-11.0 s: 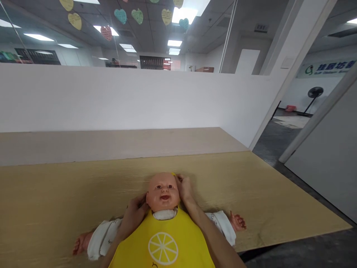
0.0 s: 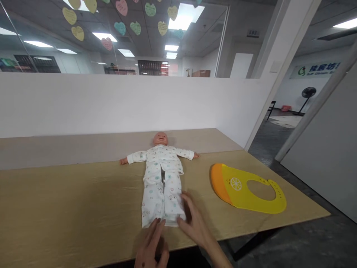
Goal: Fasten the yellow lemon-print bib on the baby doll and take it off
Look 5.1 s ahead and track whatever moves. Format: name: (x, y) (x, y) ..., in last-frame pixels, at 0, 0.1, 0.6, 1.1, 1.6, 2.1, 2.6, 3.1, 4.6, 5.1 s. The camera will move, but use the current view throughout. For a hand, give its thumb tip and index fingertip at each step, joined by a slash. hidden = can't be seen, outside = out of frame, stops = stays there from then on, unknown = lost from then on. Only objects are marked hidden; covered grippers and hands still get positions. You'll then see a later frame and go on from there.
yellow lemon-print bib: (240, 186) (240, 186) (240, 186) (240, 186) (240, 186) (240, 186) (240, 186) (240, 186) outside (183, 229)
left hand: (160, 243)/(164, 221) (163, 242)/(166, 218) (167, 239)/(172, 219) (168, 224)/(166, 203) (161, 224)/(162, 208) (165, 223)/(162, 206) stops
right hand: (181, 219)/(180, 197) (181, 224)/(178, 199) (185, 222)/(179, 201) (182, 219)/(178, 202) (178, 223)/(178, 205) (180, 232)/(184, 211) (228, 221)/(238, 206) (220, 221)/(223, 204) outside/(284, 260) unknown

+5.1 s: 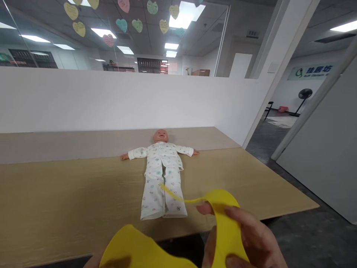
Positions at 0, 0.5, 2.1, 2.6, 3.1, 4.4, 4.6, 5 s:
yellow lemon-print bib: (185, 215) (166, 179) (163, 154) stops
baby doll in white pajamas: (163, 162) (163, 162) (163, 162) (161, 134) stops

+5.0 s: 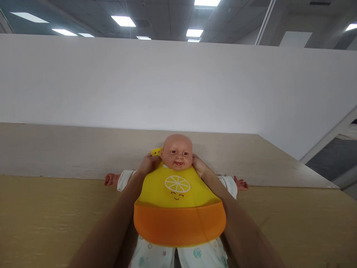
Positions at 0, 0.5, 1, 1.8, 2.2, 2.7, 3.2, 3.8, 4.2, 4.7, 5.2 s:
left hand: (163, 160)/(164, 154) (164, 157)/(164, 151) (162, 156)/(161, 151) (164, 155)/(162, 152) (163, 155)/(163, 155) (163, 157)/(162, 159) (161, 154)/(165, 155) (160, 153)/(163, 152) (163, 153)/(166, 156) (163, 154)/(159, 159) (165, 156)/(161, 158)

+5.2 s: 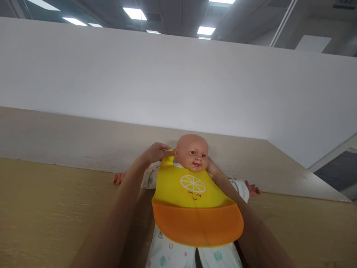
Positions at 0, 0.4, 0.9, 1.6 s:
left hand: (179, 155)/(173, 157) (178, 155)/(165, 161) (173, 153)/(171, 157) (172, 151)/(170, 155)

